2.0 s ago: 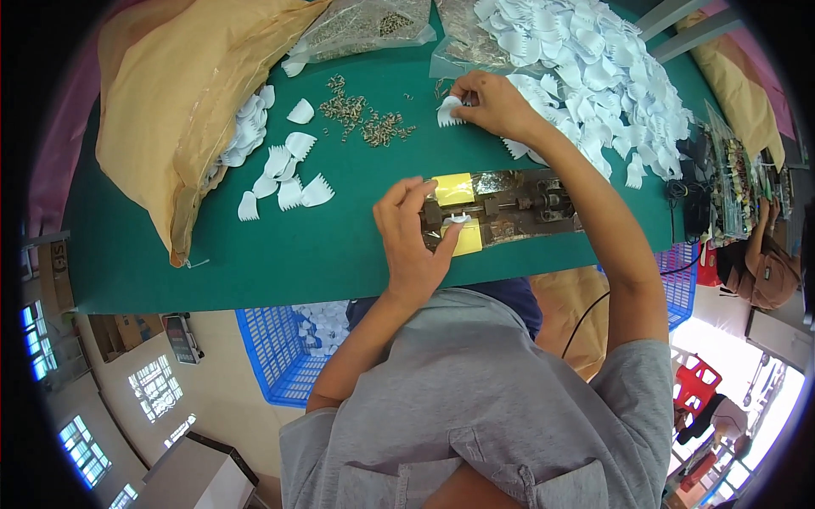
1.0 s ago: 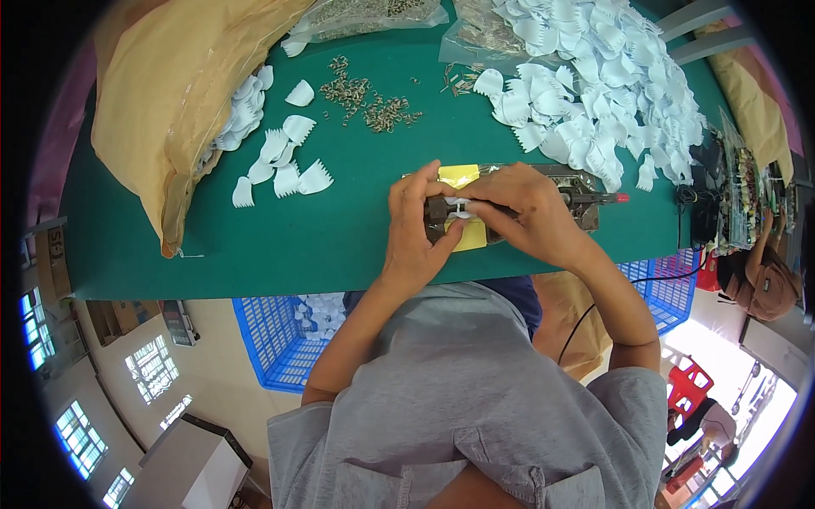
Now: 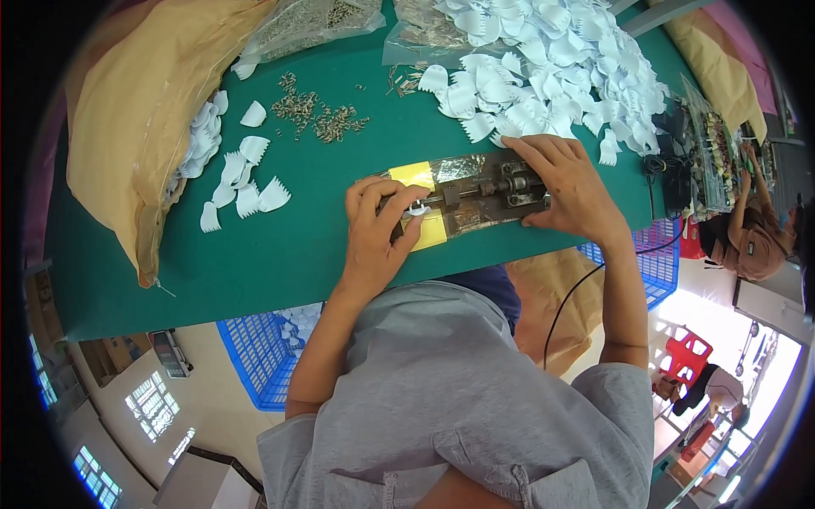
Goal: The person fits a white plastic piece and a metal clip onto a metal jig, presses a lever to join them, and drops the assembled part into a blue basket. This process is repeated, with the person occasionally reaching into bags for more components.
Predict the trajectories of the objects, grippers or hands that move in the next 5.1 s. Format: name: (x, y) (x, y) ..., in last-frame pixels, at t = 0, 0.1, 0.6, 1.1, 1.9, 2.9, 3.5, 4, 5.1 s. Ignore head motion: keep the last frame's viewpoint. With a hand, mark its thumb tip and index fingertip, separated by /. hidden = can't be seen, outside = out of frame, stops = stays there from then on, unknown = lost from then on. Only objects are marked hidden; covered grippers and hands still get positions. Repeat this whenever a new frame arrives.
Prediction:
left hand: (416, 221)/(422, 194) (416, 221)/(422, 194) (416, 217)/(422, 192) (414, 223)/(422, 196) (420, 220)/(419, 194) (378, 204)/(371, 177) (420, 219)/(415, 191) (423, 218)/(423, 193) (426, 218)/(427, 194)
right hand: (535, 220)/(505, 136) (539, 227)/(510, 137) (539, 215)/(521, 128) (509, 218)/(487, 155) (424, 114)/(421, 107) (405, 152)/(391, 142) (436, 203)/(425, 184) (403, 113)/(399, 104) (408, 128)/(407, 120)

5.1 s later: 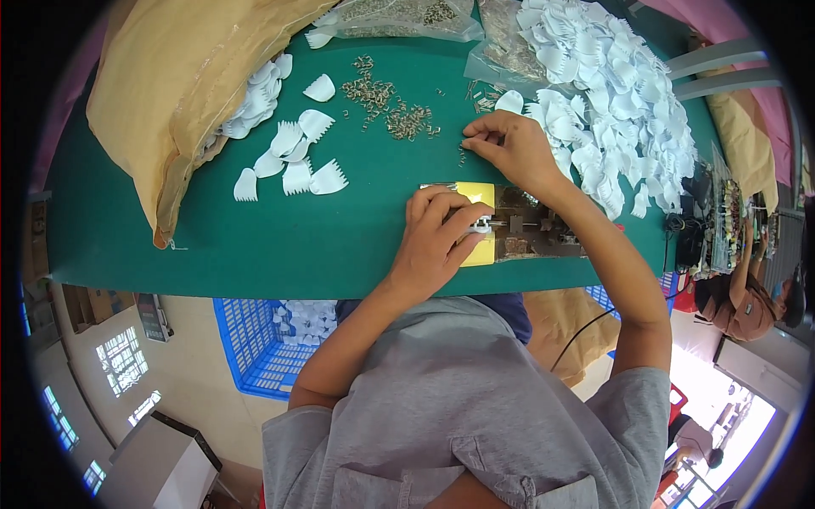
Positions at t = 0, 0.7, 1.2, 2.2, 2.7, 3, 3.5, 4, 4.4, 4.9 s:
white plastic claw clip half: (481, 229) (478, 228) (479, 229) (482, 229) (484, 226) (465, 225) (468, 223) (413, 271) hidden hidden
white plastic claw clip half: (484, 219) (476, 216) (476, 217) (478, 217) (484, 218) (466, 217) (468, 215) (410, 262) hidden hidden
white plastic claw clip half: (327, 178) (327, 178) (327, 178) (327, 178) (327, 178) (327, 178) (327, 178) (327, 178) (327, 178) (413, 202)
small metal spring: (463, 144) (481, 221) (480, 222) (480, 223) (484, 223) (466, 221) (468, 219) hidden hidden hidden
left hand: (476, 235)/(484, 213) (471, 236)/(472, 210) (473, 237)/(472, 210) (478, 237)/(477, 211) (485, 230)/(480, 216) (473, 229)/(467, 217) (475, 229)/(471, 217) (420, 274)/(403, 260) (310, 224)/(308, 192) (384, 211)/(406, 195)
right hand: (472, 143)/(471, 136) (497, 216)/(495, 210) (494, 214)/(492, 213) (487, 218)/(494, 204) (617, 215)/(614, 215) (630, 203)/(621, 218) (653, 198)/(634, 235) (661, 205)/(652, 227) (657, 205)/(651, 223) (524, 111)/(522, 93)

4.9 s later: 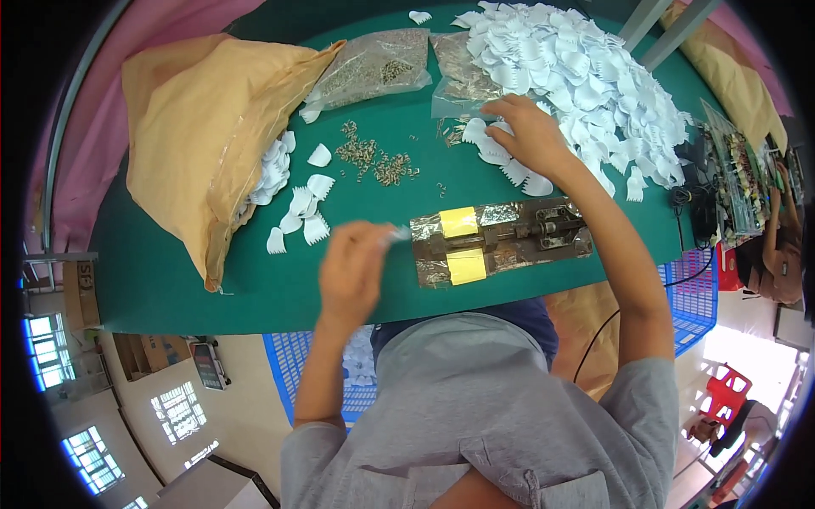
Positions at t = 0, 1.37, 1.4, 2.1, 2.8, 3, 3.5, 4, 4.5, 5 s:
white plastic claw clip half: (396, 234) (464, 250) stops
white plastic claw clip half: (475, 131) (463, 239) (463, 239) (465, 241) (462, 241) (463, 241) stops
thin metal pin: hidden hidden hidden hidden hidden hidden hidden (453, 141) (461, 137) (475, 240)
left hand: (377, 246)/(388, 229) (455, 258)/(447, 215) (457, 258)/(447, 215) (466, 259)/(455, 238) stops
right hand: (491, 132)/(487, 116) (451, 180)/(445, 174) (449, 180)/(442, 174) (470, 238)/(470, 230) (472, 242)/(473, 238) (472, 244)/(473, 239) (470, 240)/(475, 235) (467, 142)/(463, 136) (469, 157)/(468, 150) (490, 243)/(489, 237)

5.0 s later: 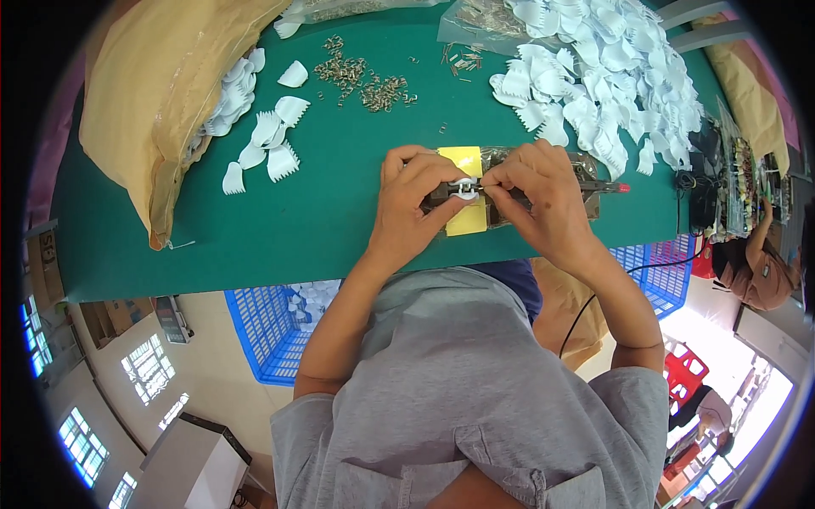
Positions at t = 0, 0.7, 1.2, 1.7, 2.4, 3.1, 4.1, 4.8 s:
white plastic claw clip half: (283, 162) (283, 162) (283, 162) (283, 162) (283, 162) (283, 162) (281, 162) (348, 176)
left hand: (464, 204)/(460, 181) (464, 204)/(459, 180) (464, 205)/(460, 181) (466, 206)/(460, 179) (457, 200)/(460, 180) (466, 200)/(457, 182) (291, 174)/(267, 158) (343, 189)/(323, 162)
right hand: (498, 193)/(499, 187) (485, 185)/(489, 179) (482, 195)/(485, 186) (486, 197)/(474, 177) (565, 166)/(565, 148) (629, 157)/(597, 172) (586, 130)/(581, 125) (519, 90)/(509, 68)

